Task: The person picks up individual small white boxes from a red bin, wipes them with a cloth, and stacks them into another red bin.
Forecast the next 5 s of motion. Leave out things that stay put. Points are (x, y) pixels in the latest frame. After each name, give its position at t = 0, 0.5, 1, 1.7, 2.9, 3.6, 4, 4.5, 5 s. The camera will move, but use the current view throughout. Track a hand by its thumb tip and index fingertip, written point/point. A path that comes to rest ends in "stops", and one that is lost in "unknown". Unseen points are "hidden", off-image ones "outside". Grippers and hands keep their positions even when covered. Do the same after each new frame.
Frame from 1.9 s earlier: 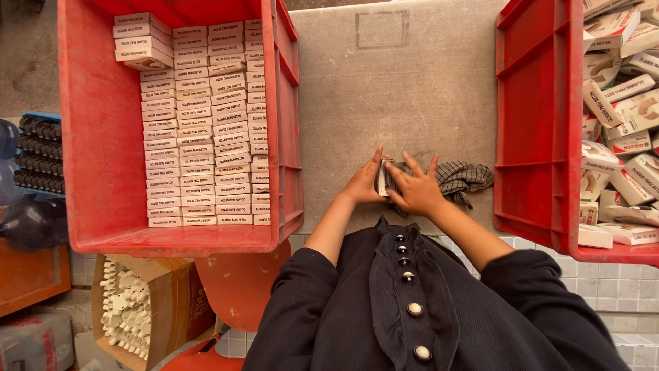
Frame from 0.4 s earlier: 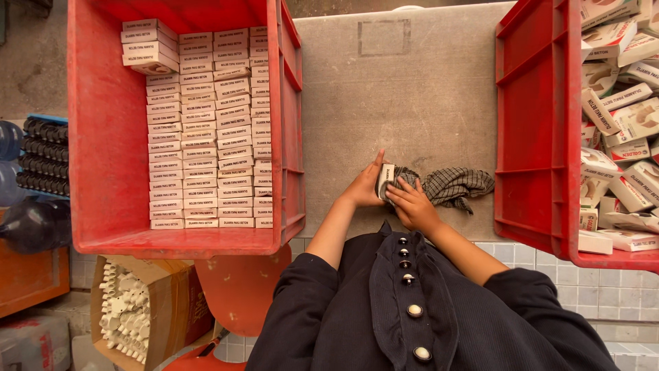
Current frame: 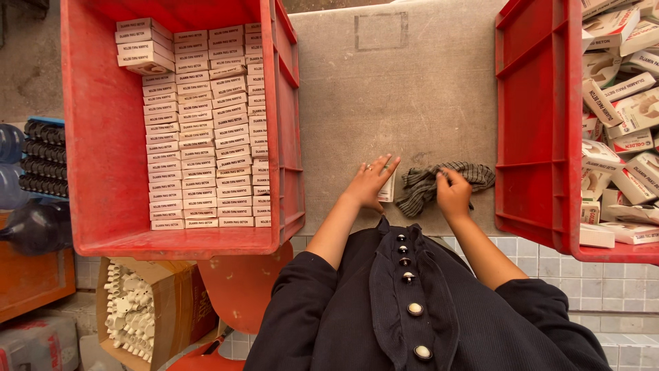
dark checkered cloth: (441, 183) (449, 177) (448, 178) (440, 180) (450, 170) (441, 179) (445, 179) (445, 179) (441, 176)
left hand: (382, 222)/(402, 161) (379, 213)/(379, 159) (379, 217)/(380, 161) (375, 212)/(372, 156) (382, 214)/(377, 154) (390, 209)/(395, 150) (397, 212)/(392, 149) (398, 210)/(391, 148) (399, 203)/(374, 155)
right hand: (438, 172)/(437, 167) (389, 189)/(383, 178) (382, 202)/(375, 178) (382, 222)/(364, 202) (431, 177)/(414, 170) (405, 214)/(381, 201) (402, 205)/(377, 189) (404, 205)/(378, 187) (420, 190)/(416, 179)

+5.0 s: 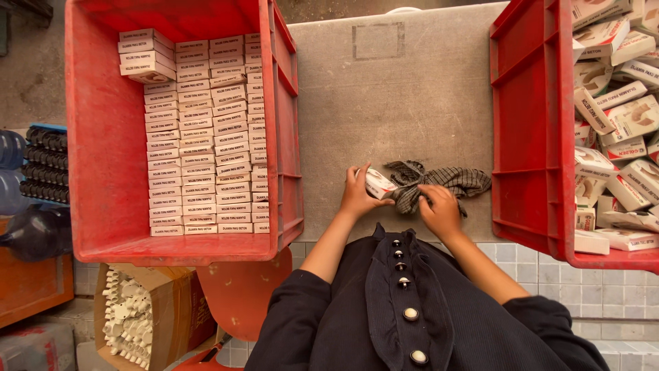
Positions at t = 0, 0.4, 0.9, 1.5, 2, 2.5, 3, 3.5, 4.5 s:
small white box: (379, 184) (381, 192) (382, 175) (211, 104) (161, 85) (165, 85) (164, 83) (161, 83) (144, 81)
left hand: (397, 209)/(372, 162) (386, 223)/(367, 172) (374, 205)/(349, 162) (174, 129)/(142, 114) (106, 76)/(71, 67) (127, 73)/(76, 56) (138, 84)/(85, 60) (140, 78)/(80, 62) outside/(656, 64)
right hand: (418, 197)/(413, 186) (387, 193)/(396, 183) (394, 171)/(389, 169) (194, 112)/(191, 90) (103, 78)/(118, 58) (102, 86)/(130, 56) (97, 87)/(128, 53) (120, 51)/(159, 50) outside/(642, 141)

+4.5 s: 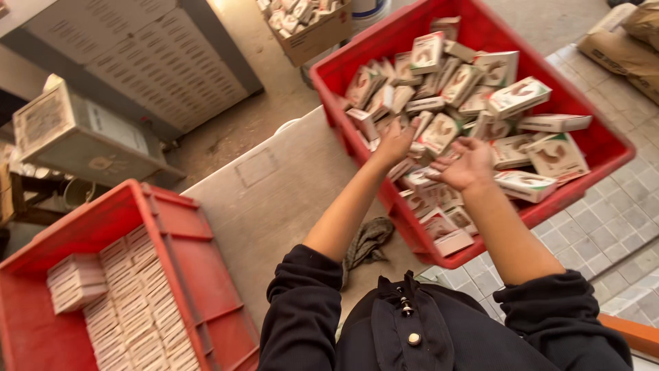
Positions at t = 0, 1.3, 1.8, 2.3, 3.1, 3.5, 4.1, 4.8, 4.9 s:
small white box with yellow tape: hidden (287, 258) (280, 283) (293, 285) (295, 282) stops
left hand: (431, 110)/(409, 110) (312, 287)/(262, 278) (294, 316)/(275, 266) (304, 304)/(281, 257) (306, 306)/(282, 260) (306, 308)/(281, 262) (307, 308)/(277, 261) stops
right hand: (457, 138)/(453, 148) (293, 259)/(296, 235) (305, 276)/(299, 250) (299, 286)/(285, 277) (307, 289)/(288, 271) (317, 301)/(298, 294) (308, 288)/(290, 271) (306, 316)/(286, 301) (317, 315)/(296, 304)

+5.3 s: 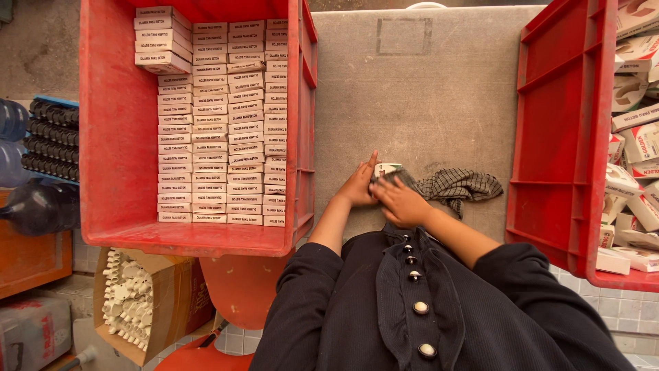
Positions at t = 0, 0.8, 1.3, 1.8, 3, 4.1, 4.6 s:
small white box with yellow tape: (387, 176) (387, 177) (389, 179) (393, 180) (388, 178) (398, 185) (381, 191)
left hand: (383, 209)/(380, 149) (383, 210)/(380, 150) (384, 211)/(380, 149) (392, 215)/(395, 152) (395, 214)/(387, 149) (396, 217)/(410, 158) (382, 218)/(379, 156)
right hand: (377, 213)/(365, 190) (385, 215)/(369, 194) (411, 213)/(395, 194) (394, 216)/(383, 197) (394, 225)/(380, 200) (403, 203)/(395, 199) (385, 180)/(375, 171)

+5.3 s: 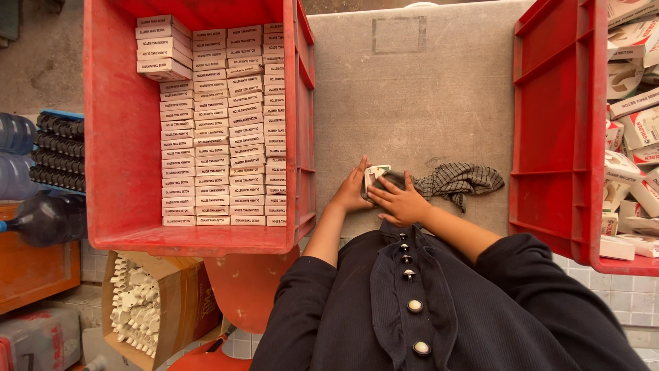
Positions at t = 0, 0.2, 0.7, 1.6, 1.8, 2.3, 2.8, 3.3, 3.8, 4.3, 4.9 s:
dark checkered cloth: (453, 181) (452, 181) (451, 181) (455, 182) (455, 183) (452, 185) (455, 182) (438, 177) stops
small white box with yellow tape: (376, 179) (374, 187) (373, 188) (380, 180) (381, 177) (381, 175) (385, 176) (375, 186) (382, 139) (179, 97) (149, 82)
left hand: (377, 209)/(368, 152) (379, 214)/(367, 153) (380, 214)/(364, 152) (379, 210)/(366, 151) (389, 206)/(376, 143) (396, 210)/(381, 142) (395, 208)/(383, 146) (378, 216)/(363, 164) (367, 207)/(334, 148) (166, 109)/(121, 92) (120, 73)/(94, 55)
right hand: (372, 219)/(360, 193) (371, 200)/(366, 176) (366, 196)/(362, 174) (402, 199)/(396, 178) (403, 192)/(397, 169) (373, 203)/(366, 177) (389, 180)/(390, 158) (389, 197)/(392, 204) (395, 166)/(391, 141) (156, 104)/(174, 92) (94, 74)/(139, 58)

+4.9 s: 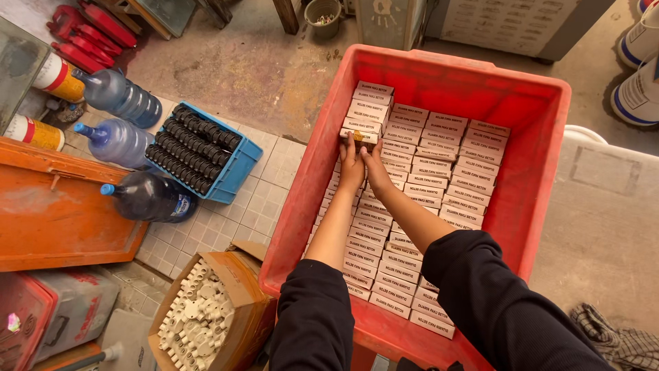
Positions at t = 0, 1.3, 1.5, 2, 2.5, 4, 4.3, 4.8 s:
dark checkered cloth: (616, 340) (616, 340) (616, 340) (616, 340) (616, 340) outside outside outside
small white box: hidden hidden hidden hidden outside (565, 326) (560, 324) (550, 321)
left hand: (370, 137)/(350, 112) outside outside outside outside (552, 361)/(564, 300) (552, 358)/(567, 299) (545, 353)/(557, 296)
right hand: (355, 134)/(381, 125) outside outside outside outside (611, 345)/(588, 327) (564, 345)/(547, 315) (542, 348)/(536, 309)

